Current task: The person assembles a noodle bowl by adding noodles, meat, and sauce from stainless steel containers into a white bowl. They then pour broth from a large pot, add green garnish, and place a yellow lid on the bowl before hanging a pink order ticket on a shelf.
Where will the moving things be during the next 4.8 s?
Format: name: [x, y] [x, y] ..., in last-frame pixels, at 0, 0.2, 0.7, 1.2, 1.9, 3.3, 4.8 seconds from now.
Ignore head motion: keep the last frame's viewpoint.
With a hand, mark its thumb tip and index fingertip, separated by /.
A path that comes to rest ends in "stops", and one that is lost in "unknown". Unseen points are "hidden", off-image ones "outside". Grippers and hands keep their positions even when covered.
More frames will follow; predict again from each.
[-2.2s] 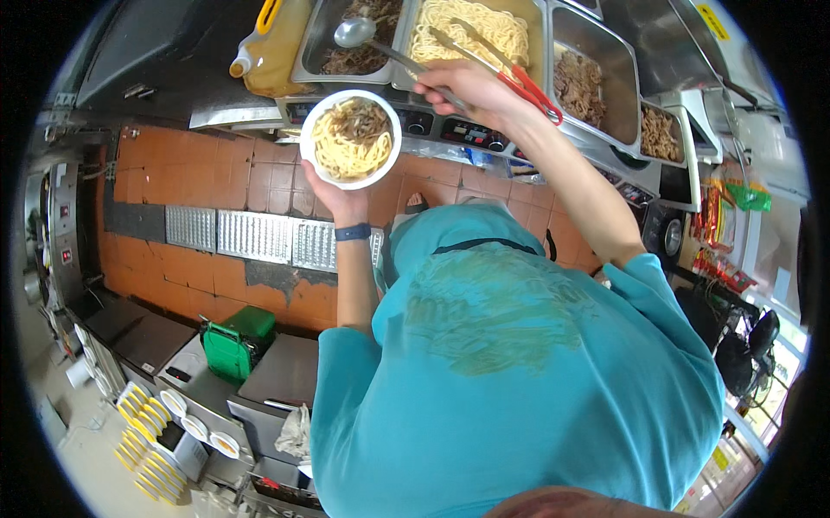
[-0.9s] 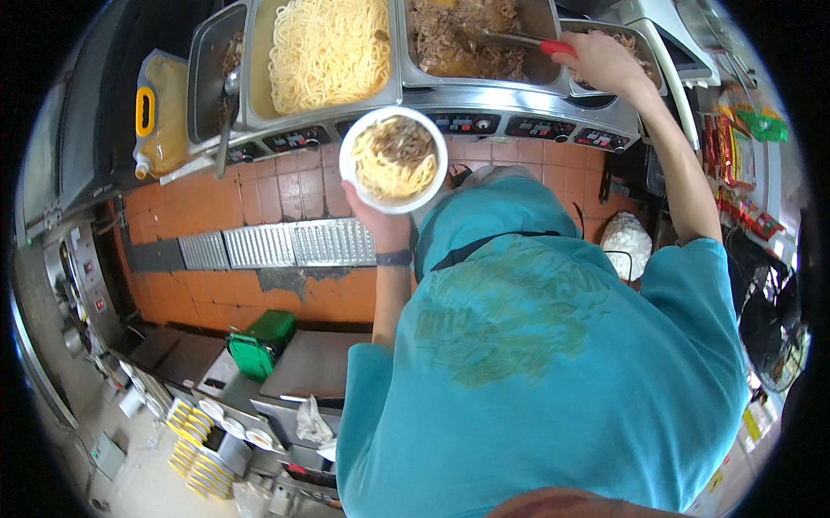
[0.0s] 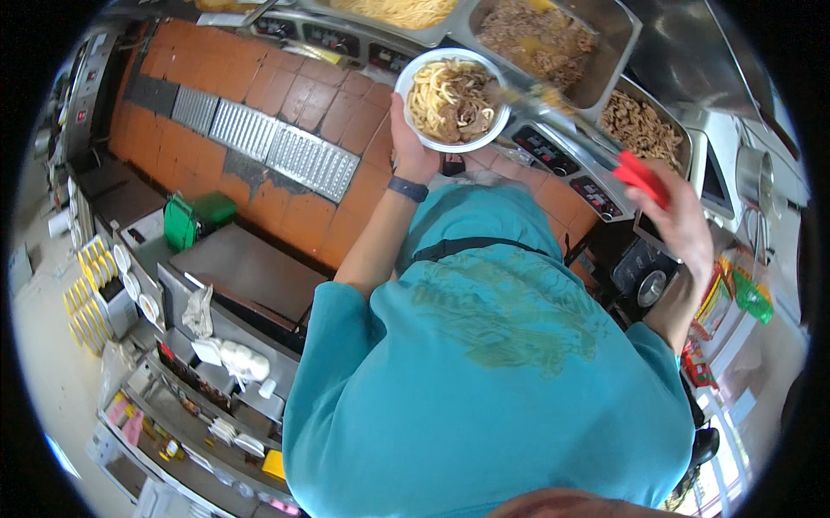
white noodle bowl: [453, 100] [440, 117] [271, 234] [238, 350] [224, 351] [198, 350] [207, 350]
red-handled metal tongs: [590, 140] [617, 102] [551, 118] hidden hidden hidden hidden
red-handled metal tongs: hidden hidden [173, 358] [173, 358] [171, 350] [169, 360] [195, 366]
left hand: [394, 95]/[422, 78] [381, 114]/[415, 95] [252, 264]/[256, 236] [249, 376]/[241, 358] [236, 375]/[234, 362] [210, 370]/[207, 359] [221, 368]/[219, 358]
right hand: [630, 189]/[637, 165] [646, 141]/[657, 125] [345, 61]/[340, 52] [181, 311]/[179, 310] [172, 342]/[167, 337] [158, 340]/[156, 333] [196, 360]/[188, 353]

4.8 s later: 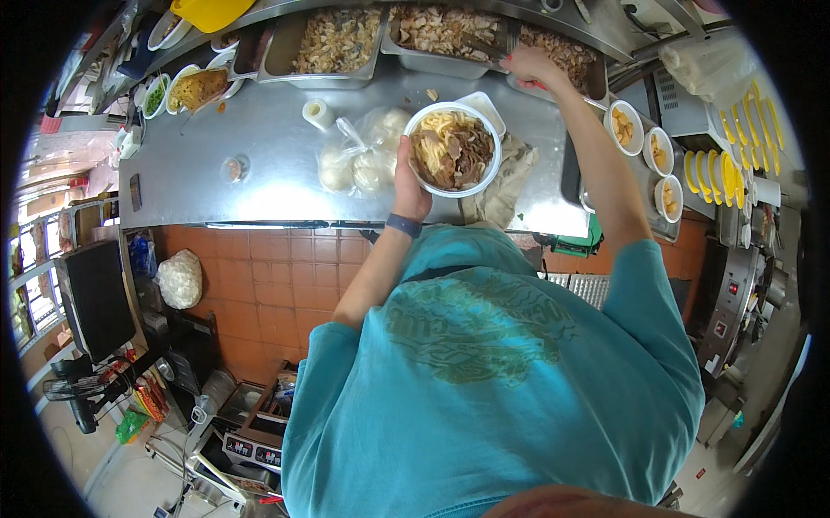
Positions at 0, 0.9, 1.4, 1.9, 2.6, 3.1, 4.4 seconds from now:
white noodle bowl: [451, 149] [425, 153] [357, 169] [308, 177] [318, 143] [322, 147] [444, 285]
red-handled metal tongs: [499, 56] [510, 140] [400, 64] [384, 71] [366, 143] [368, 159] [417, 11]
left hand: [403, 137]/[427, 130] [371, 147]/[395, 135] [305, 171]/[334, 155] [264, 180]/[293, 164] [275, 142]/[300, 128] [276, 145]/[304, 132] [440, 256]/[450, 267]
right hand: [503, 63]/[523, 77] [556, 174]/[563, 155] [411, 78]/[442, 59] [376, 79]/[401, 79] [384, 179]/[407, 177] [384, 204]/[393, 210] [442, 401]/[445, 398]

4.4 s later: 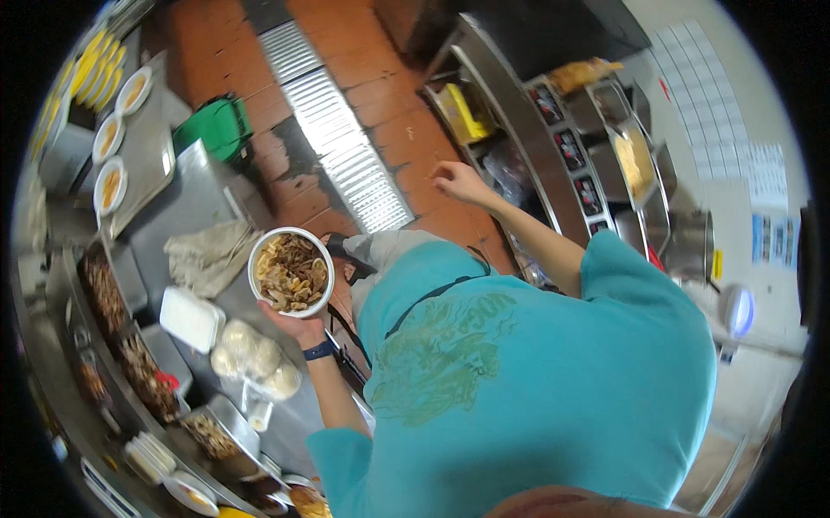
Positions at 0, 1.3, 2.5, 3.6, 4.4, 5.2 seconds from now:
white noodle bowl: [290, 272] [310, 290] [285, 341] [195, 338] [195, 334] [217, 367]
sauce pouch with yellow handle: [580, 74] [527, 116] [298, 136] [201, 234] [176, 277] [198, 290]
left hand: [260, 303]/[271, 275] [284, 321]/[292, 294] [273, 388]/[271, 360] [198, 379]/[200, 373] [226, 349]/[221, 338] [122, 335]/[100, 323]
right hand: [438, 183]/[435, 178] [579, 95]/[578, 92] [352, 24]/[340, 22] [196, 145]/[198, 140] [151, 236]/[144, 222] [167, 249]/[161, 232]

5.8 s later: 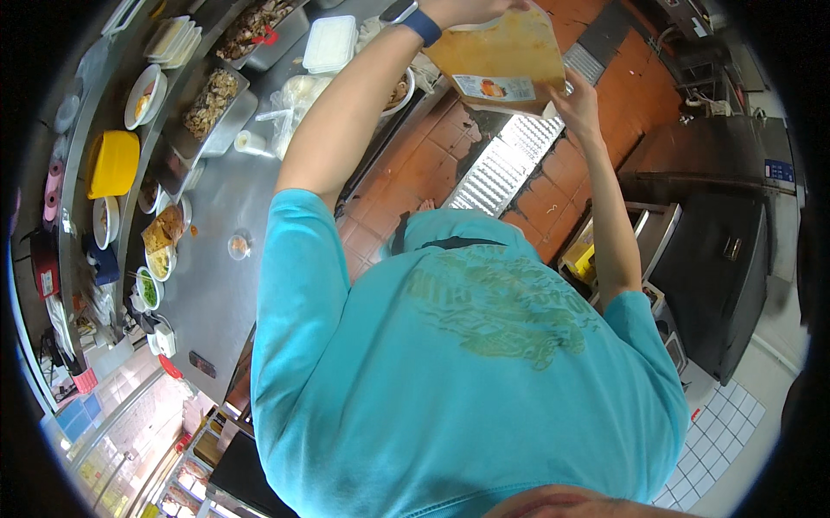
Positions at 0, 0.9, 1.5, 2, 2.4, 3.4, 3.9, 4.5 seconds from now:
sauce pouch with yellow handle: [499, 58] [453, 35] [463, 21] [461, 22] [455, 19] [463, 25] [463, 27] [463, 17]
left hand: outside [374, 13]/[377, 6] [392, 30]/[385, 30] [394, 35]/[384, 34] [388, 36]/[382, 30] [397, 42]/[393, 43] [403, 47]/[398, 47] [390, 32]/[384, 34]
right hand: [544, 83]/[551, 68] [507, 10]/outside outside outside outside outside outside outside

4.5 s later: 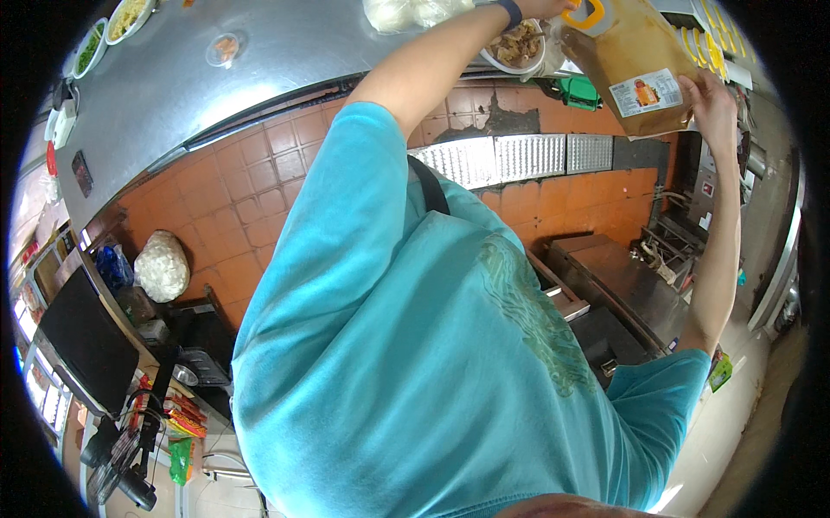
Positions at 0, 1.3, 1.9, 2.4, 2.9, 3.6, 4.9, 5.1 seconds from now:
sauce pouch with yellow handle: [632, 65] [647, 74] [653, 96] [639, 91] [601, 101] [575, 108] [567, 370] [553, 387]
left hand: [569, 5]/outside outside outside [601, 2]/outside [622, 35]/[627, 36] [647, 98]/[646, 94] [585, 391]/[589, 389] [569, 410]/[572, 406]
right hand: [685, 77]/[694, 67] [710, 89]/[717, 79] [710, 106]/[727, 116] [705, 116]/[710, 112] [639, 153]/[642, 151] [582, 149]/[581, 146] [450, 327]/[450, 324] [443, 327]/[444, 323]

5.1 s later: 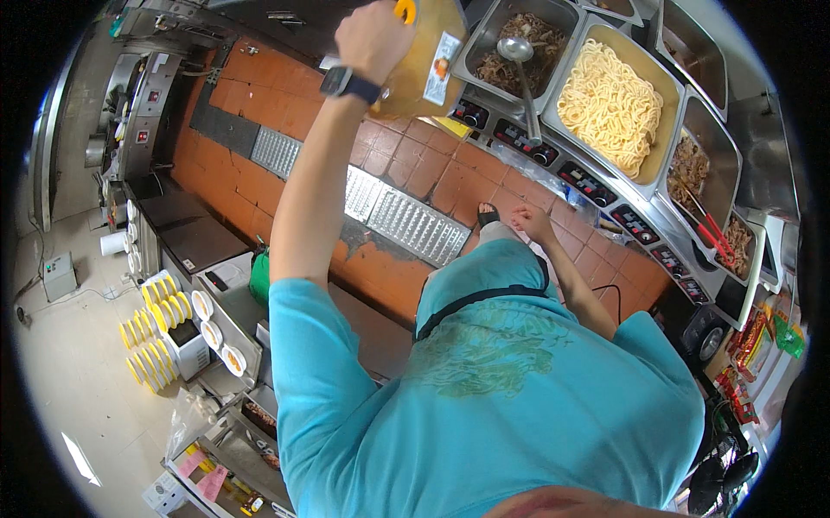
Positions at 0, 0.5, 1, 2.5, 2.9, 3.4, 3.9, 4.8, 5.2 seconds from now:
white noodle bowl: [329, 396] [329, 396] [329, 396] [585, 326] [701, 325] [759, 296] [762, 250] [766, 220] [767, 215]
sauce pouch with yellow handle: [421, 58] [437, 53] [430, 28] stops
left hand: [400, 17]/[391, 14] outside [352, 340]/[355, 338] [534, 342]/[545, 326] [665, 286]/[665, 266] [722, 311]/[724, 253] [736, 267]/[728, 231] [742, 229]/[735, 197] [744, 219]/[737, 190]
right hand: [514, 215]/[512, 211] [525, 223]/[522, 219] [534, 220]/[532, 221] [654, 300]/[616, 304] [719, 311]/[702, 298] [740, 310]/[734, 287] [792, 290]/[791, 277] unknown

